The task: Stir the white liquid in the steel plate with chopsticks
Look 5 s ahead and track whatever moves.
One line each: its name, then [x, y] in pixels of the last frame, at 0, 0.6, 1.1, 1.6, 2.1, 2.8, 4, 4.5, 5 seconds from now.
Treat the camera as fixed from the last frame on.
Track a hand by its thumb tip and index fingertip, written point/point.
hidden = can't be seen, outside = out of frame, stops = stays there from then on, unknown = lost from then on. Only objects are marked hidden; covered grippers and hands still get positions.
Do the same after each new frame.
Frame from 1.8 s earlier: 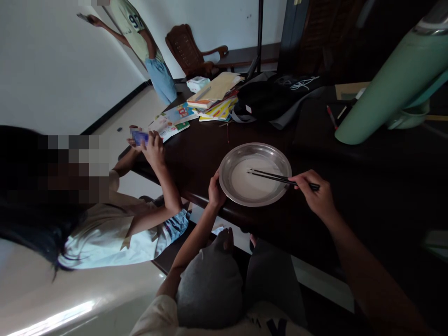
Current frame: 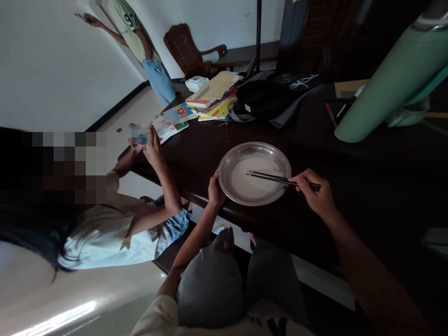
pair of black chopsticks: [286, 180] [288, 183] [287, 177] [296, 181] [282, 180] [284, 179] [293, 176] [293, 181] [285, 177]
right hand: [296, 175]/[290, 185] [300, 172]/[291, 185] [297, 173]/[290, 181] [308, 170]/[294, 183] [295, 176]/[288, 183] [297, 173]/[290, 182] [303, 170]/[295, 181] [308, 170]/[295, 183] [297, 176]/[289, 182]

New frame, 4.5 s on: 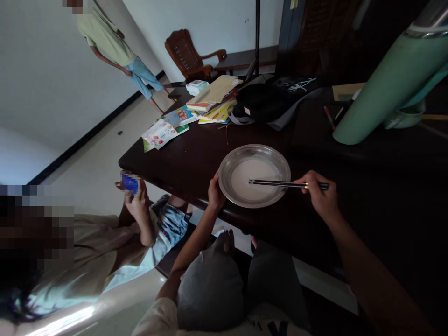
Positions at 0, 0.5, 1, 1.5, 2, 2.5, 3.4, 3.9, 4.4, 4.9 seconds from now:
pair of black chopsticks: [290, 184] [283, 180] [293, 179] [289, 184] [282, 181] [298, 178] [281, 184] [296, 181] [285, 182] [297, 180]
right hand: [305, 173]/[293, 186] [295, 179]/[287, 185] [306, 176]/[294, 187] [301, 183]/[291, 194] [294, 177]/[284, 186] [310, 170]/[293, 182] [295, 175]/[286, 186] [311, 169]/[293, 182] [298, 170]/[289, 180] [309, 166]/[296, 179]

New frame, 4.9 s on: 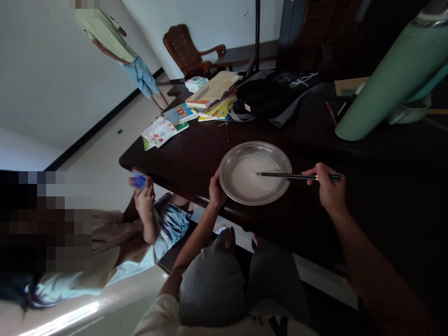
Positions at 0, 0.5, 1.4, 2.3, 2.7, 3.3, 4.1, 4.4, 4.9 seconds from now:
pair of black chopsticks: [300, 176] [286, 181] [301, 177] [300, 176] [291, 175] [301, 181] [302, 177] [285, 178] [295, 175]
right hand: [312, 162]/[298, 176] [298, 169]/[291, 179] [312, 164]/[300, 178] [311, 164]/[301, 177] [300, 169]/[293, 178] [320, 165]/[300, 181] [318, 164]/[300, 178] [297, 174]/[286, 180] [307, 167]/[294, 179]

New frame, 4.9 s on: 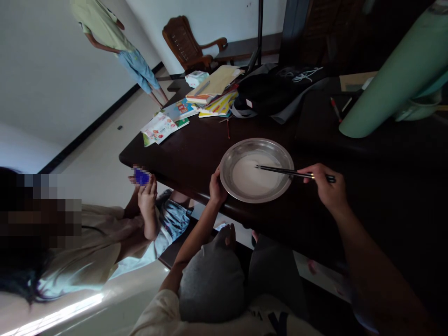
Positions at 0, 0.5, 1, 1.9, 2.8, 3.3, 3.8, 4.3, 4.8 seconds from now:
pair of black chopsticks: [297, 173] [303, 174] [304, 180] [295, 174] [297, 179] [287, 175] [291, 175] [299, 171] [302, 172]
right hand: [310, 164]/[296, 177] [319, 159]/[302, 176] [325, 167]/[311, 184] [301, 166]/[299, 175] [310, 167]/[308, 176] [298, 171]/[294, 174] [300, 169]/[293, 173] [309, 165]/[299, 177] [314, 164]/[301, 178]

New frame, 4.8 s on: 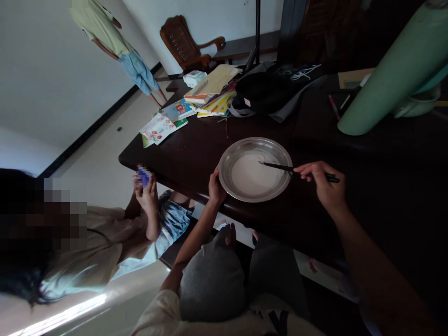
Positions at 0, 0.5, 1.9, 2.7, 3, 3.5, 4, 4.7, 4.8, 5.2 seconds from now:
pair of black chopsticks: [300, 171] [306, 173] [305, 175] [298, 174] [285, 181] [284, 180] [283, 178] [303, 177] [296, 180] [302, 178]
right hand: [311, 162]/[299, 177] [320, 159]/[307, 176] [320, 164]/[304, 182] [306, 165]/[299, 182] [291, 174]/[289, 187] [291, 175]/[285, 187] [287, 178]/[283, 188] [317, 164]/[308, 183] [306, 170]/[302, 182] [312, 166]/[307, 176]

